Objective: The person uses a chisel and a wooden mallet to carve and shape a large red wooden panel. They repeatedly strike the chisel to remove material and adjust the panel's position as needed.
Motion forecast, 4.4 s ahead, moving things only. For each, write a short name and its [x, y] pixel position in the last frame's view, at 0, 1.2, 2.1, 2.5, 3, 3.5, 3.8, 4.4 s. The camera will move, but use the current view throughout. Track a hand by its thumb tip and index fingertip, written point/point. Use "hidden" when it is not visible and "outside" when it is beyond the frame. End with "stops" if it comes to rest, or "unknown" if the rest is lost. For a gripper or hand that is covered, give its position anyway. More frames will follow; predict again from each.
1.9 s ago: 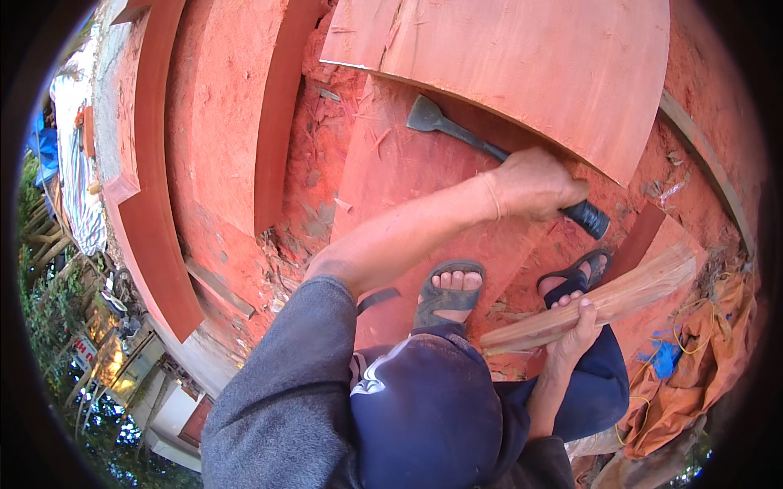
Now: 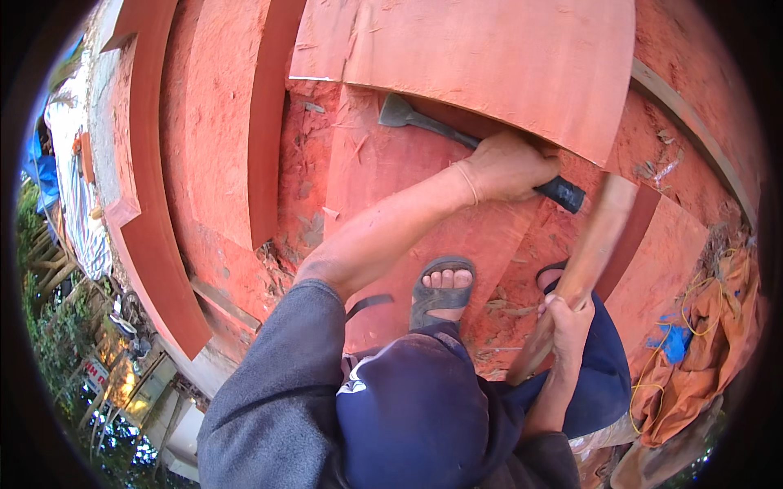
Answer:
metal chisel with black handle: [480, 145] [492, 175] [476, 141] [475, 150] [468, 139] [358, 148] [236, 174] [176, 235]
wooden mallet stick: [577, 279] [589, 289] [571, 277] [588, 288] [565, 270] [573, 278] [578, 283] [563, 271]
left hand: [544, 188]/[545, 174] [550, 217]/[548, 207] [533, 180]/[534, 170] [525, 190]/[530, 180] [526, 178]/[534, 163] [395, 138]/[386, 126] [181, 178]/[192, 151] [147, 224]/[160, 224]
right hand: [554, 296]/[562, 281] [572, 289]/[578, 278] [548, 286]/[554, 277] [582, 284]/[581, 279] [539, 285]/[545, 272] [551, 287]/[554, 279] [564, 283]/[563, 280] [547, 283]/[548, 279]

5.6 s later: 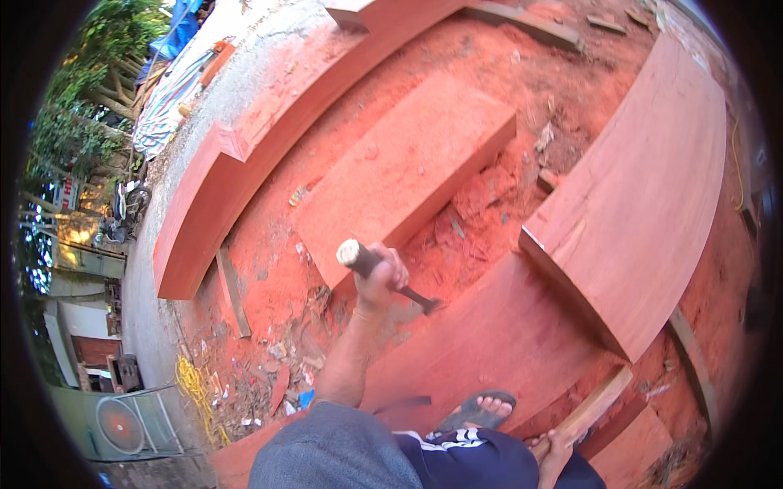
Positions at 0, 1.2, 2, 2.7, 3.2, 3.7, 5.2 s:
metal chisel with black handle: [394, 281] outside outside outside outside stops
wooden mallet stick: [581, 419] [614, 258] [640, 227] [616, 286] stops
left hand: [390, 260]/[386, 267] outside outside outside stops
right hand: [555, 431]/[553, 432] [619, 284]/[631, 266] [629, 237]/[640, 201] [563, 322]/[551, 283] [424, 335]/[434, 300] outside outside

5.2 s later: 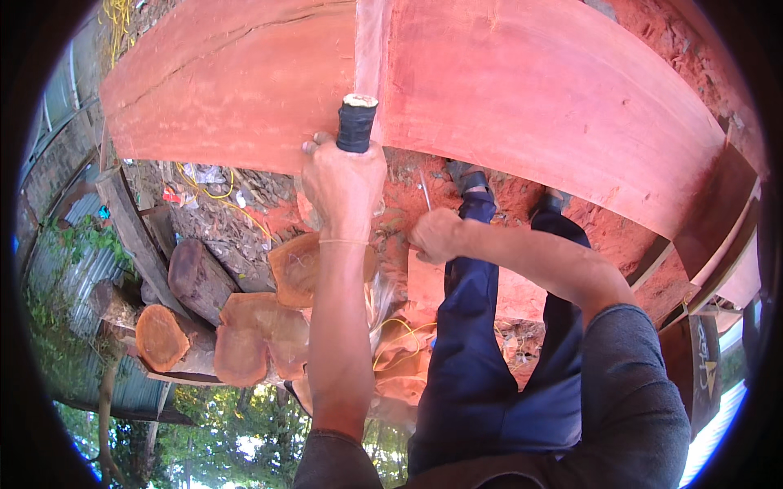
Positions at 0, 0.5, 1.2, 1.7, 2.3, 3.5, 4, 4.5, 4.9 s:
metal chisel with black handle: [352, 142] [343, 141] [300, 120] [317, 131] [332, 131] [432, 197] [417, 195] [425, 196] [423, 197]
wooden mallet stick: [732, 254] [732, 254] [730, 235] [639, 284] [483, 350] [452, 263] [456, 275] [403, 310] [393, 282]
left hand: [359, 140]/[336, 148] [362, 144]/[339, 153] [324, 116]/[310, 112] [332, 137]/[314, 133] [340, 140]/[317, 138] [435, 254]/[446, 247] [419, 260]/[424, 252] [418, 249]/[427, 246] [413, 245]/[423, 243]
right hand: [420, 255]/[415, 234] [423, 252]/[425, 233] [727, 238]/[723, 241] [632, 285]/[628, 280] [469, 355]/[467, 335] [436, 263]/[435, 257] [439, 267]/[444, 256] [397, 311]/[412, 297] [395, 285]/[410, 278]

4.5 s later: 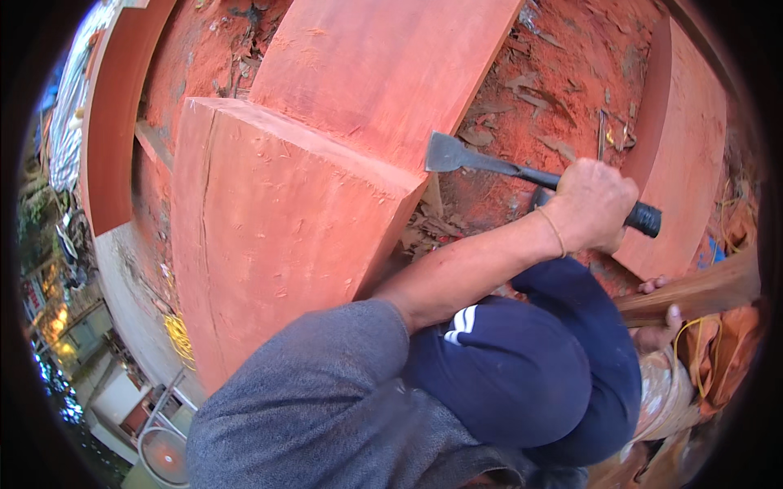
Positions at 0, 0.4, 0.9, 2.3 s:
metal chisel with black handle: [538, 177] [539, 180] [530, 178] [522, 170]
wooden mallet stick: [679, 301] [641, 298] [626, 283] [627, 276]
left hand: [609, 221]/[609, 206] [601, 227]/[603, 211] [592, 230]/[597, 212] [584, 216]/[584, 201]
right hand: [676, 308]/[669, 278] [644, 292]/[647, 267] [610, 288]/[611, 268] [616, 277]/[608, 256]

